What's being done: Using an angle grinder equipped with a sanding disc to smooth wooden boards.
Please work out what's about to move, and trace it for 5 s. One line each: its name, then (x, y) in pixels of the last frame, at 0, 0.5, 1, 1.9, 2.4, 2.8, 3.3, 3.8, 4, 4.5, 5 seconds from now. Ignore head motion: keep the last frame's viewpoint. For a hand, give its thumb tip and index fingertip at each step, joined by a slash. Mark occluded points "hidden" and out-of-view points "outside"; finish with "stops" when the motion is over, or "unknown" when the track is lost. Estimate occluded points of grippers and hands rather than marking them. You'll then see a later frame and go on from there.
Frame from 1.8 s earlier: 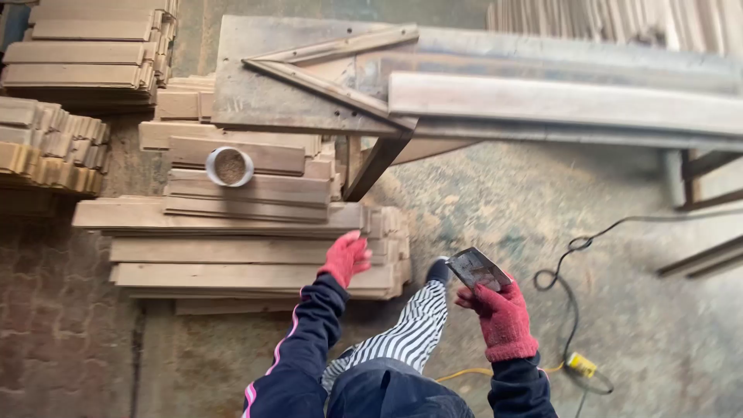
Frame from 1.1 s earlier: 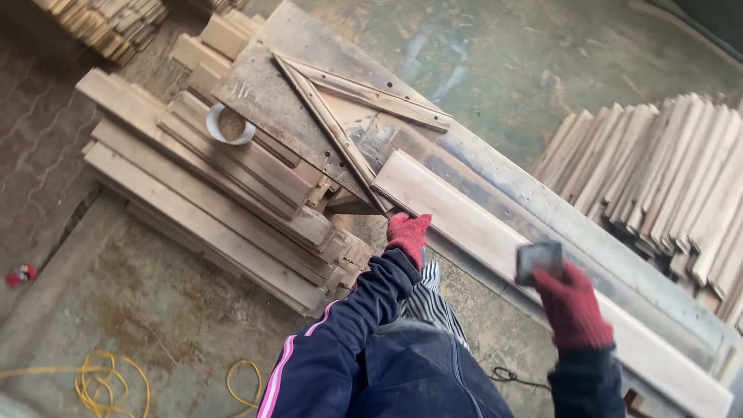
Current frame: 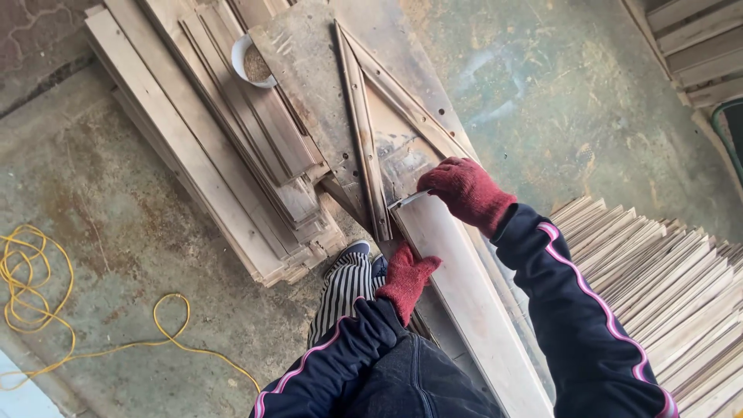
long pale wooden board: (478, 319) (479, 325) (482, 334) (486, 329) (496, 347) (494, 350) (497, 358) stops
small flat grey scraper: (410, 199) (411, 204) (404, 217) (474, 223) (450, 220) hidden hidden hidden hidden hidden hidden
left hand: (438, 256)/(427, 250) (438, 260)/(426, 249) (439, 260)/(427, 251) (443, 265)/(426, 266) (461, 276)/(446, 269) (462, 282)/(446, 276) (461, 285)/(443, 281) (467, 284)/(450, 279) (462, 282)/(446, 277) stops
right hand: (419, 192)/(417, 190) (426, 194)/(422, 195) (422, 209)/(411, 217) (493, 220)/(493, 219) (447, 231)/(440, 187) (438, 219)/(437, 226) (440, 236)/(422, 243) (457, 217)/(443, 221) (435, 227)/(425, 233) (431, 233)/(422, 235) (427, 234)/(414, 235)

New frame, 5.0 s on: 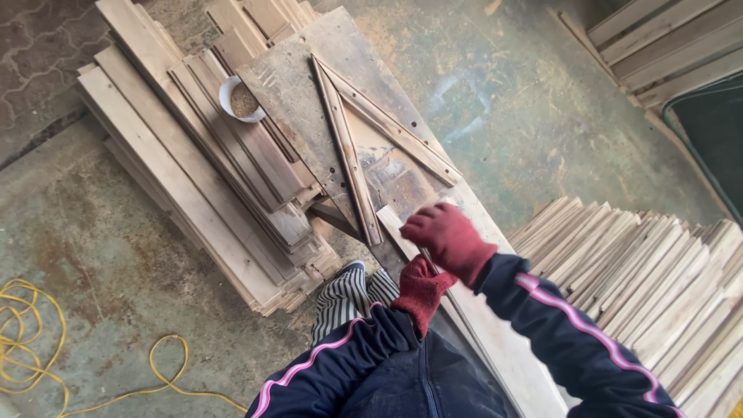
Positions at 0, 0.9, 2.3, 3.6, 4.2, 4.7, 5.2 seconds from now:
long pale wooden board: (497, 337) (494, 309) (500, 337) (496, 345) (509, 347) (506, 337) (525, 307)
small flat grey scraper: hidden hidden (478, 190) (484, 206) (489, 189) hidden hidden
left hand: (453, 277)/(440, 272) (437, 281)/(443, 271) (452, 276)/(438, 267) (452, 275)/(435, 273) (471, 282)/(457, 265) (471, 279)/(461, 263) (487, 225)/(476, 208)
right hand: (416, 230)/(404, 234) (414, 275)/(394, 248) (461, 225)/(439, 220) (466, 235)/(445, 208) (494, 194)/(480, 184) (455, 203)/(440, 209) (477, 155)/(467, 156)

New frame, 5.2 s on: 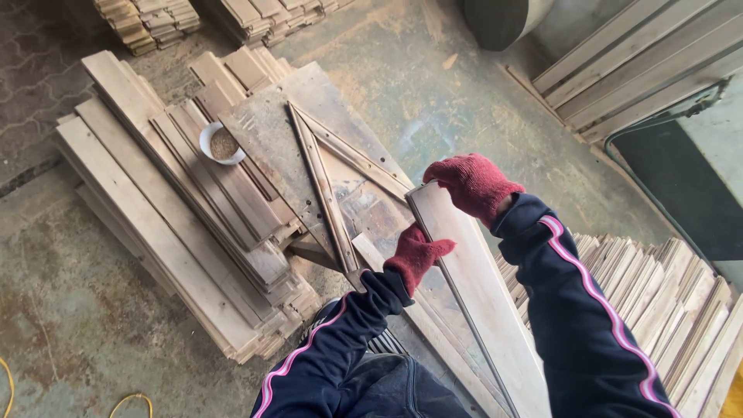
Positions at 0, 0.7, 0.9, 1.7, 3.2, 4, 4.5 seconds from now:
long pale wooden board: (493, 319) (494, 321) (494, 323) (486, 326) (488, 340) (485, 347) (488, 353)
left hand: (453, 244)/(442, 231) (455, 246)/(443, 231) (456, 246)/(444, 231) (450, 249)/(438, 234) (442, 283)/(433, 268) (447, 291)/(437, 279) (443, 292)/(433, 280)
right hand: (436, 181)/(428, 183) (430, 180)/(423, 180) (423, 185)/(418, 185) (423, 185)/(405, 180) (453, 212)/(458, 204) (425, 224)/(423, 227) (407, 235)/(407, 240)

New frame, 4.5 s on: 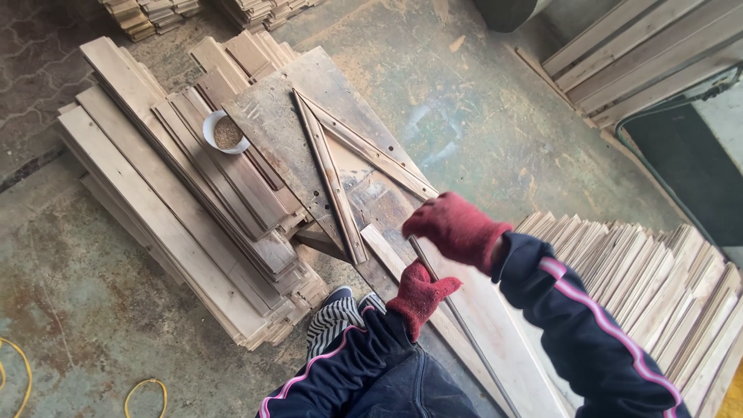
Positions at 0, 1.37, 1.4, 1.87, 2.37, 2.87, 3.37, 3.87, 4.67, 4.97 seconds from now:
long pale wooden board: (497, 343) (496, 334) (496, 332) (493, 345) (495, 343) (498, 355) (438, 297) (402, 265) (490, 330) (498, 318)
small flat grey scraper: hidden hidden hidden hidden hidden hidden (624, 328) outside outside outside
left hand: (452, 282)/(442, 269) (457, 283)/(446, 269) (456, 281)/(445, 268) (445, 293)/(443, 277) (447, 284)/(437, 271) (444, 284)/(435, 270) (336, 170)/(329, 177) (383, 205)/(384, 169) (508, 406)/(554, 381) (517, 399)/(564, 374)
right hand: (417, 225)/(418, 230) (526, 195)/(537, 190) (528, 194)/(533, 185) (423, 265)/(406, 249) (411, 228)/(415, 231) (408, 235)/(410, 239) (625, 322)/(631, 313) outside outside outside

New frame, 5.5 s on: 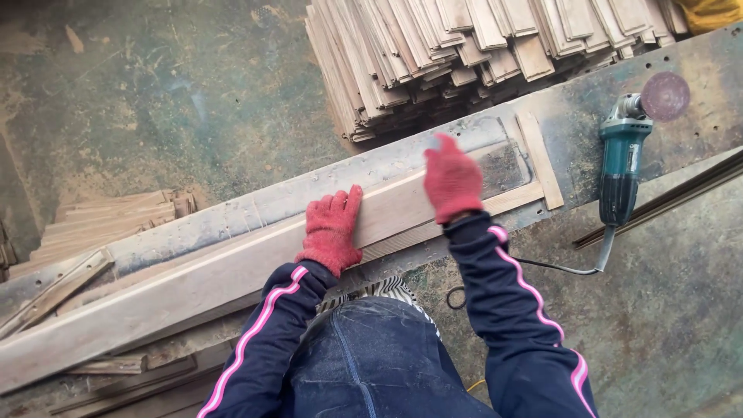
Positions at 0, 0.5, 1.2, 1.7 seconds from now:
long pale wooden board: (209, 276) (206, 283) (204, 272) (226, 271)
small flat grey scraper: (435, 145) (471, 162) (514, 181) (569, 165)
left hand: (353, 255)/(356, 188) (348, 252)/(348, 185) (332, 242)/(333, 180) (341, 254)/(342, 196)
right hand: (431, 154)/(437, 149) (415, 174)/(430, 153) (509, 190)/(509, 177) (575, 157)/(588, 146)

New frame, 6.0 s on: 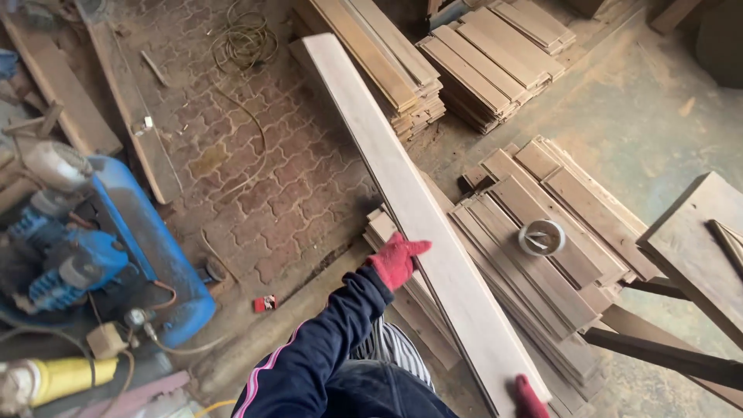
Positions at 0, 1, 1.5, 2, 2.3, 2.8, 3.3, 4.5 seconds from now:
long pale wooden board: (427, 232) (357, 22) (373, 45) (360, 41) (360, 41) hidden hidden hidden
left hand: (425, 244)/(412, 245) (370, 33)/(368, 31) (349, 87)/(354, 90) (314, 135)/(311, 140) (324, 119)/(324, 122) (359, 175)/(356, 178) (408, 247)/(402, 238) outside
right hand: (514, 371)/(512, 369) (406, 35)/(410, 38) (412, 57)/(429, 62) (417, 126)/(421, 129) (379, 211)/(381, 217) (330, 365)/(313, 368) outside outside

